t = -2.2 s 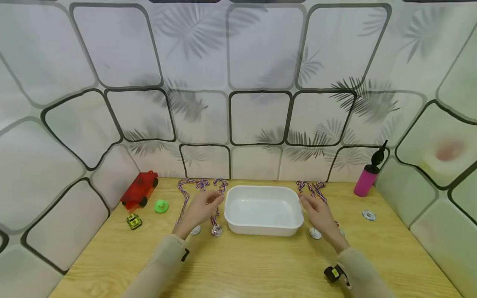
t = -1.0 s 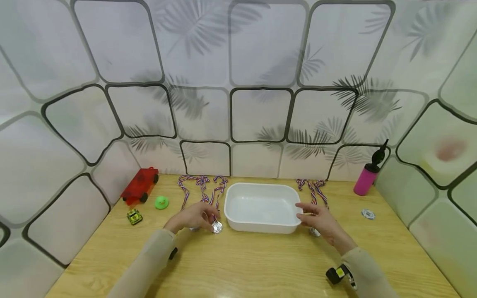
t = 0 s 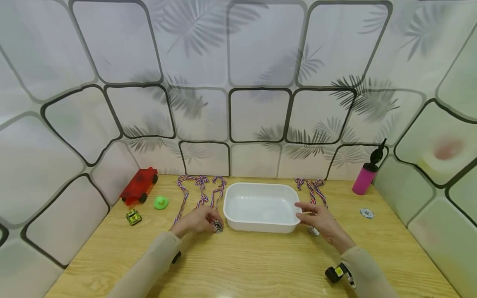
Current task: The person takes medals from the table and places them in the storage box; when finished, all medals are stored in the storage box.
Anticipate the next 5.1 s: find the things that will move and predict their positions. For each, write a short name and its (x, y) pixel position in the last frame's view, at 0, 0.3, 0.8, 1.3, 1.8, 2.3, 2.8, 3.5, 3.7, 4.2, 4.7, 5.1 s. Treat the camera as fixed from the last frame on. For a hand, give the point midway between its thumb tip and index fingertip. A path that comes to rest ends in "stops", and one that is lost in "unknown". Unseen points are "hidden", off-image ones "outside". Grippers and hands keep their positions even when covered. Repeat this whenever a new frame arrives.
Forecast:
silver medal with striped ribbon: (218, 226) (218, 221) (215, 201) (215, 181) (217, 154) (220, 139) (232, 138) (245, 170) (250, 175) (260, 190) (270, 196) (276, 199)
left hand: (218, 227) (219, 218) (217, 199) (218, 178) (219, 152) (224, 138) (235, 136) (248, 169) (253, 174) (263, 184) (272, 188) (275, 192)

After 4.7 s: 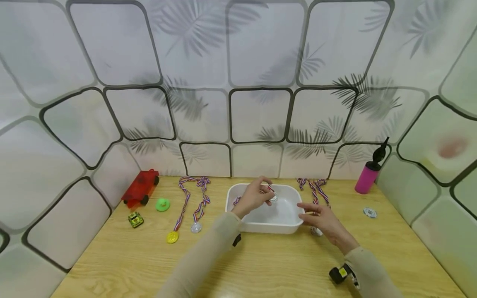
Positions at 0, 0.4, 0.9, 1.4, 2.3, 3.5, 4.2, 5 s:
silver medal with striped ribbon: (272, 197) (278, 200) (282, 198) (285, 206) (285, 210) stops
left hand: (274, 189) (277, 193) (281, 195) (284, 204) (285, 209) (280, 208) (249, 197) (213, 202)

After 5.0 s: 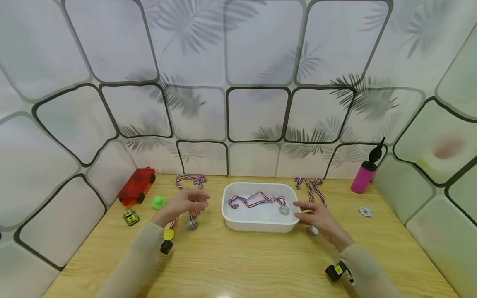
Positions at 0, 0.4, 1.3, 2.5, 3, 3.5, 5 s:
silver medal with striped ribbon: (192, 225) (192, 225) (194, 224) (207, 199) (207, 177) (206, 161) (233, 171)
left hand: (209, 201) (197, 214) (195, 225) (208, 197) (207, 173) (206, 155) (234, 166)

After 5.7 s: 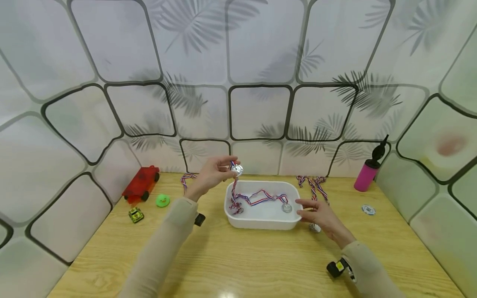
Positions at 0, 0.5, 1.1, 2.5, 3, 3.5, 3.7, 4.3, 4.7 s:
silver medal with striped ribbon: (237, 170) (247, 179) (258, 189) (277, 202) (276, 208) stops
left hand: (238, 166) (248, 175) (258, 184) (275, 200) (274, 204) (272, 202) (272, 201) (261, 195) (245, 192)

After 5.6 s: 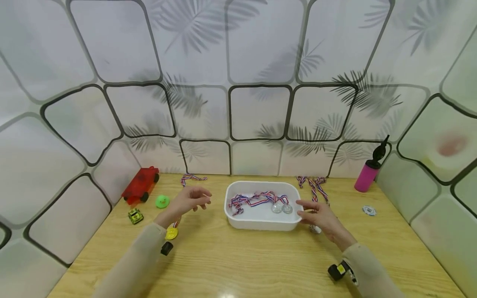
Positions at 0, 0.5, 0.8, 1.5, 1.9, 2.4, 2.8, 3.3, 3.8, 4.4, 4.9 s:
gold medal with striped ribbon: (171, 233) (171, 233) (171, 233) (171, 233) (173, 232) (179, 219) (188, 209) (195, 195) (200, 182) (207, 169) (214, 151)
left hand: (210, 197) (192, 207) (183, 211) (174, 230) (175, 231) (181, 221) (189, 205) (196, 191) (200, 174) (206, 159) (212, 141)

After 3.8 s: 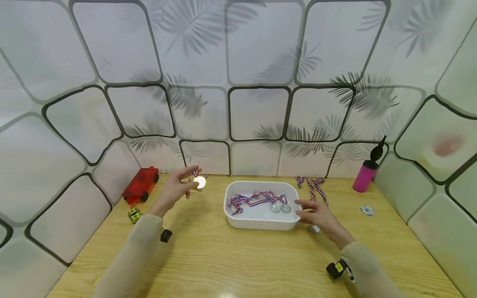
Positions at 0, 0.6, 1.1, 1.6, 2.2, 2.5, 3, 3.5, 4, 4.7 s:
gold medal with striped ribbon: (200, 182) (207, 169) (214, 151) (227, 139) (236, 139) (239, 146) (237, 160) (243, 174) (251, 188) (256, 199)
left hand: (200, 174) (206, 159) (212, 141) (224, 127) (234, 127) (238, 133) (238, 149) (245, 163) (253, 179) (258, 192)

